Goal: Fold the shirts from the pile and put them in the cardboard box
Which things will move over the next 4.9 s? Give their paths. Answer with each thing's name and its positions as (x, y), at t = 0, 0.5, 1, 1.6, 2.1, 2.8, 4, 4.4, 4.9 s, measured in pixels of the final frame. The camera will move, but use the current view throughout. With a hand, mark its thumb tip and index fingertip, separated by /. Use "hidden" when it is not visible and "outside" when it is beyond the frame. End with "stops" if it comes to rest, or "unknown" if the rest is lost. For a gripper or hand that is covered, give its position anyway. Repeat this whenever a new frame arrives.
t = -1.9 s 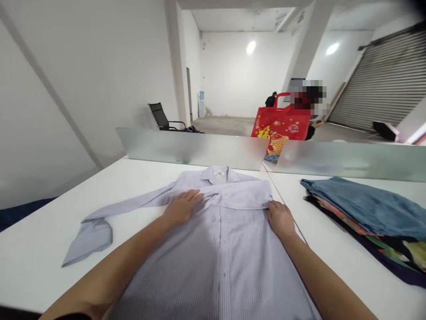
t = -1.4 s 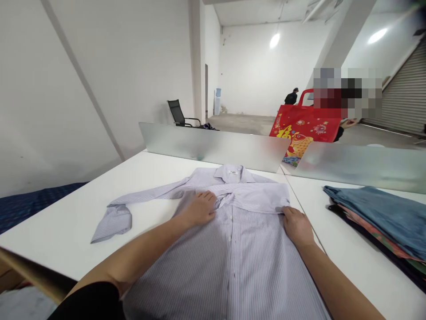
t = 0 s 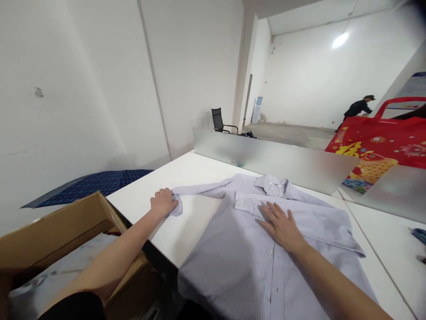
left hand: (177, 200)/(172, 194) (192, 187)/(194, 185) (224, 230)/(228, 230) (234, 204)/(232, 196) (230, 207)/(232, 203) (228, 205)/(232, 203) (228, 184)/(231, 183) (230, 180)/(231, 181) (236, 184)/(238, 185)
right hand: (263, 222)/(261, 208) (228, 210)/(226, 204) (233, 208)/(221, 195) (298, 180)/(292, 170) (318, 232)/(322, 230) (332, 209)/(337, 215) (296, 226)/(298, 218) (296, 227)/(297, 218) (301, 225)/(300, 217)

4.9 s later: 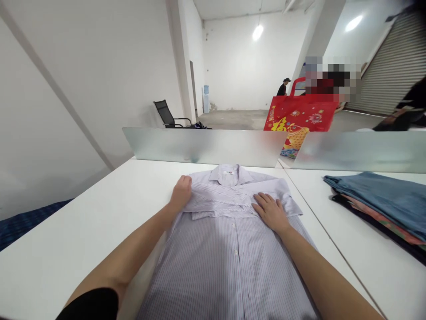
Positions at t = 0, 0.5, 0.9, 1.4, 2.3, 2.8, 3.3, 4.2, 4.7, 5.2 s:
lavender striped shirt: (233, 236) (233, 240) (233, 239) (236, 242) (235, 240) (237, 254) (239, 267) (240, 282) outside (239, 219)
left hand: (190, 183)/(193, 183) (201, 198)/(203, 192) (205, 201)/(204, 193) (206, 201)/(203, 192) (205, 200)/(202, 191) (188, 225)/(189, 212) outside outside outside (168, 180)/(175, 184)
right hand: (257, 203)/(255, 195) (265, 199)/(270, 196) (269, 196)/(268, 195) (268, 221)/(265, 217) (250, 207)/(252, 197) (282, 229)/(280, 217) outside outside unknown

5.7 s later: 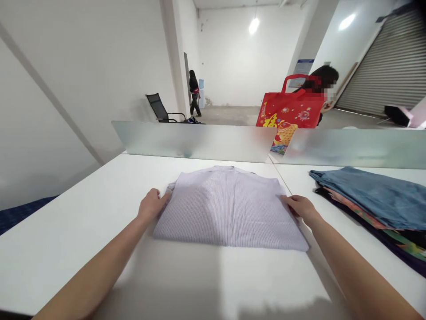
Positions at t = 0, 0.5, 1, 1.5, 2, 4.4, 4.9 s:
lavender striped shirt: (230, 209) (226, 208) (233, 227) (221, 222) (201, 222) (167, 260) outside
left hand: (170, 193)/(161, 195) (171, 204)/(169, 198) (194, 220)/(195, 206) (222, 215)/(222, 206) (186, 219)/(180, 207) outside unknown
right hand: (280, 196)/(285, 203) (285, 212)/(285, 207) (291, 233)/(301, 238) (241, 203)/(239, 200) (187, 254)/(181, 247) (189, 228)/(195, 220) outside

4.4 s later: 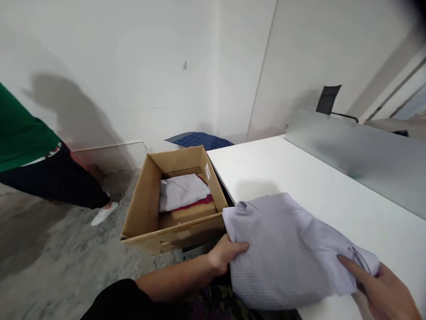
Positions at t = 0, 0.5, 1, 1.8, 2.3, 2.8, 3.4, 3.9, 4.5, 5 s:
lavender striped shirt: (290, 249) (186, 177) (180, 182) (180, 187) hidden hidden hidden hidden hidden (199, 184)
blue checked shirt: hidden hidden hidden hidden hidden hidden hidden outside outside (295, 242)
left hand: (253, 246)/(252, 237) (176, 179)/(176, 175) (168, 175)/(165, 167) (205, 190)/(205, 185) unknown
right hand: (342, 258)/(355, 260) (216, 172)/(221, 168) (201, 190)/(201, 185) (226, 225)/(220, 221) (271, 278)/(266, 265) unknown

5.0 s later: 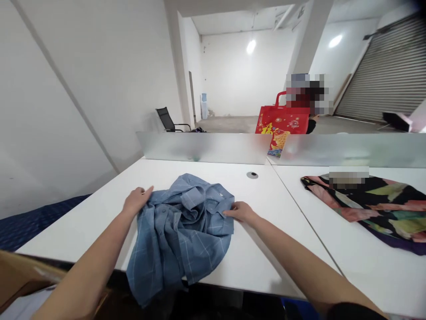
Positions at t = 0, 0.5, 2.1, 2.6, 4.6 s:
blue checked shirt: (185, 229) (226, 241) (263, 206) (237, 202) (231, 226)
left hand: (153, 191)/(146, 195) (160, 221)/(158, 225) unknown
right hand: (225, 214)/(233, 215) (277, 201)/(281, 206) outside (286, 108)/(290, 103) (296, 202)/(304, 214)

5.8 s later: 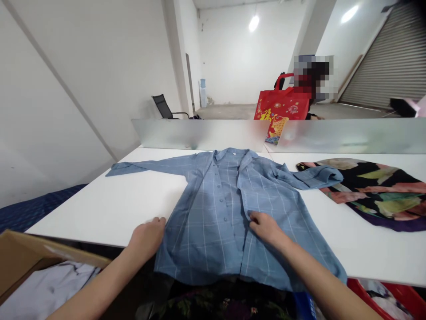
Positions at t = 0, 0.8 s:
left hand: (164, 226)/(166, 228) (218, 217)/(222, 214)

